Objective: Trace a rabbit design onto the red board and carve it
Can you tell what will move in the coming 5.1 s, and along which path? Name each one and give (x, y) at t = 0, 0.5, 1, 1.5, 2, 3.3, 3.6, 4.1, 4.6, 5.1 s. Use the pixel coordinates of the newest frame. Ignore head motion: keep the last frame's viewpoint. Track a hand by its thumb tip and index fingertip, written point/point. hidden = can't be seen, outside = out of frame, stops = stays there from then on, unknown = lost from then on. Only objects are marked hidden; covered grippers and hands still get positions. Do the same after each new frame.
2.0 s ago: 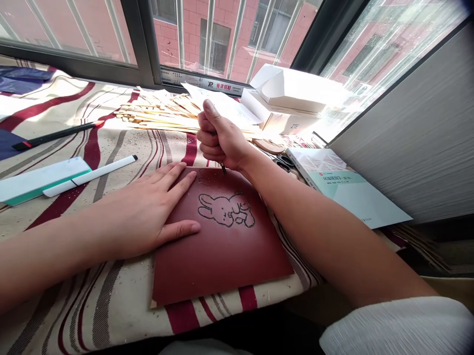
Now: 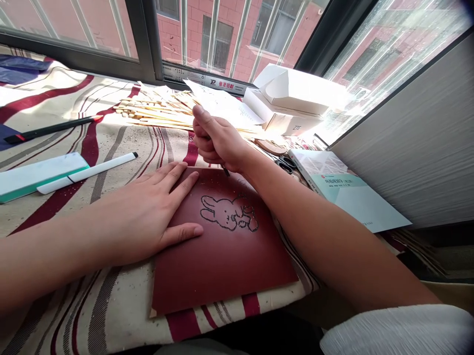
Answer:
red board with rabbit design: (220, 238) (220, 238) (220, 238) (220, 238) (216, 235) (220, 217) (210, 209) (223, 198) (218, 210) (215, 206)
wooden-handled carving knife: (224, 169) (226, 169) (227, 169) hidden hidden (239, 158) (243, 138) (244, 136) (180, 154) (157, 150)
left hand: (202, 223)/(192, 173) (202, 221)/(191, 174) (201, 223)/(190, 175) (202, 223)/(189, 175) (154, 234)/(185, 180) (155, 222)/(184, 167) (145, 224)/(177, 165) (184, 220)/(183, 164) (202, 158)/(198, 149) (153, 69)/(172, 112)

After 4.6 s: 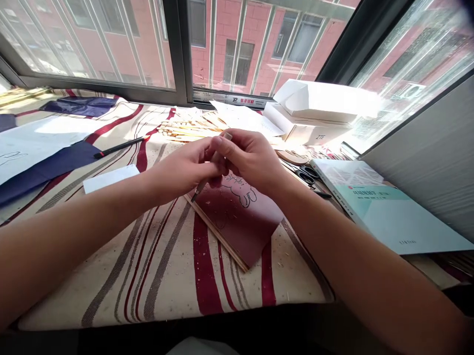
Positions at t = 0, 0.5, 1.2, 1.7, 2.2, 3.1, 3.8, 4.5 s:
red board with rabbit design: (240, 212) (236, 210) (229, 216) stops
wooden-handled carving knife: (211, 166) (194, 163) (197, 181) (199, 184) (201, 193) (201, 196) (201, 199) (204, 174)
left hand: (227, 168)/(224, 161) (195, 106)/(207, 135) (227, 122)/(201, 160) (208, 117)/(209, 158) (215, 118)/(214, 160) (226, 127)/(218, 166) (224, 127)/(217, 164) (210, 121)/(214, 165)
right hand: (203, 128)/(220, 155) (228, 168)/(219, 165) stops

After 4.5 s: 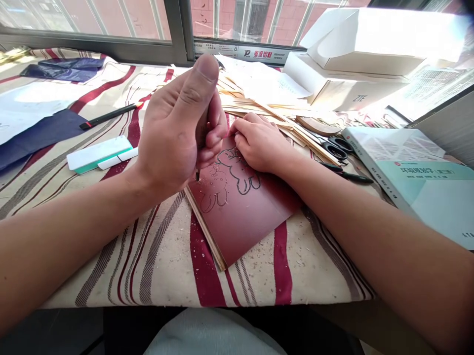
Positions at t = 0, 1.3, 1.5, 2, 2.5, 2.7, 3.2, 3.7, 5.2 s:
wooden-handled carving knife: (201, 140) (203, 166) (203, 166) (201, 168) (202, 174) (202, 177) (204, 177) (206, 177) (210, 176)

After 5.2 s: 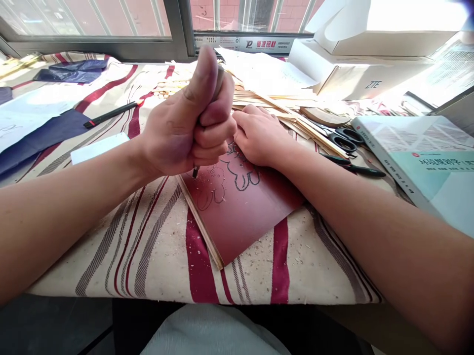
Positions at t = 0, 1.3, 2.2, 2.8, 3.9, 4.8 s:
wooden-handled carving knife: (196, 169) (191, 173) (226, 128) (210, 136) (210, 149) (213, 154)

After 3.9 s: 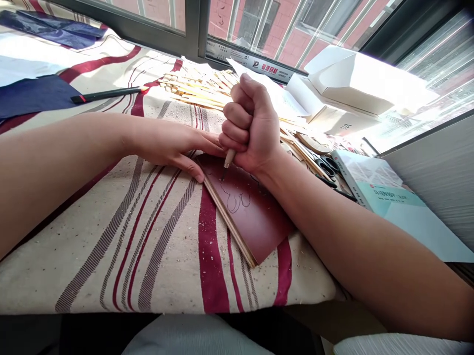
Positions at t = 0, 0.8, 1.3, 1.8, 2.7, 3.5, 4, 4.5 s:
wooden-handled carving knife: (231, 155) (236, 161) (229, 161) (224, 154) (226, 153) (221, 165) (217, 169) (224, 171)
left hand: (208, 183)/(227, 168) (210, 181)/(233, 160) (207, 182)/(229, 166) (208, 182)/(221, 168) (209, 186)/(220, 174) (210, 182)/(222, 169) (210, 185)/(220, 173) (214, 180)/(227, 161)
right hand: (224, 57)/(252, 113) (237, 38)/(259, 111) (189, 8)/(243, 105) (175, 24)/(230, 104) (197, 11)/(231, 102) (181, 32)/(215, 111) (155, 36)/(207, 117) (219, 29)/(244, 113)

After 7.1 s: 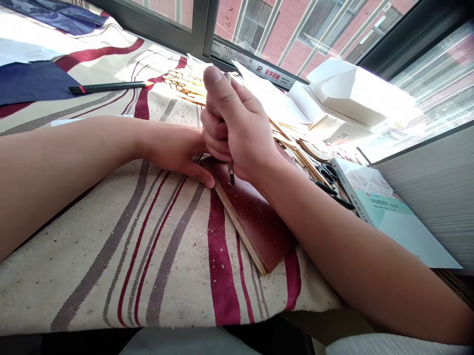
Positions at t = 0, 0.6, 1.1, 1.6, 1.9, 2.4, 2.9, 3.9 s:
wooden-handled carving knife: (231, 173) (230, 173) (232, 172) (235, 178) (236, 170) (240, 169) (237, 169) (234, 168)
left hand: (216, 184)/(227, 172) (215, 188)/(231, 171) (214, 185)/(228, 170) (216, 186)/(225, 176) (216, 187)/(239, 166) (215, 187)/(237, 167) (216, 188)/(237, 168) (216, 190)/(231, 175)
right hand: (181, 29)/(222, 117) (193, 38)/(227, 116) (207, 22)/(231, 117) (175, 32)/(226, 125) (255, 69)/(255, 120) (233, 40)/(254, 112) (227, 50)/(243, 111) (224, 52)/(237, 117)

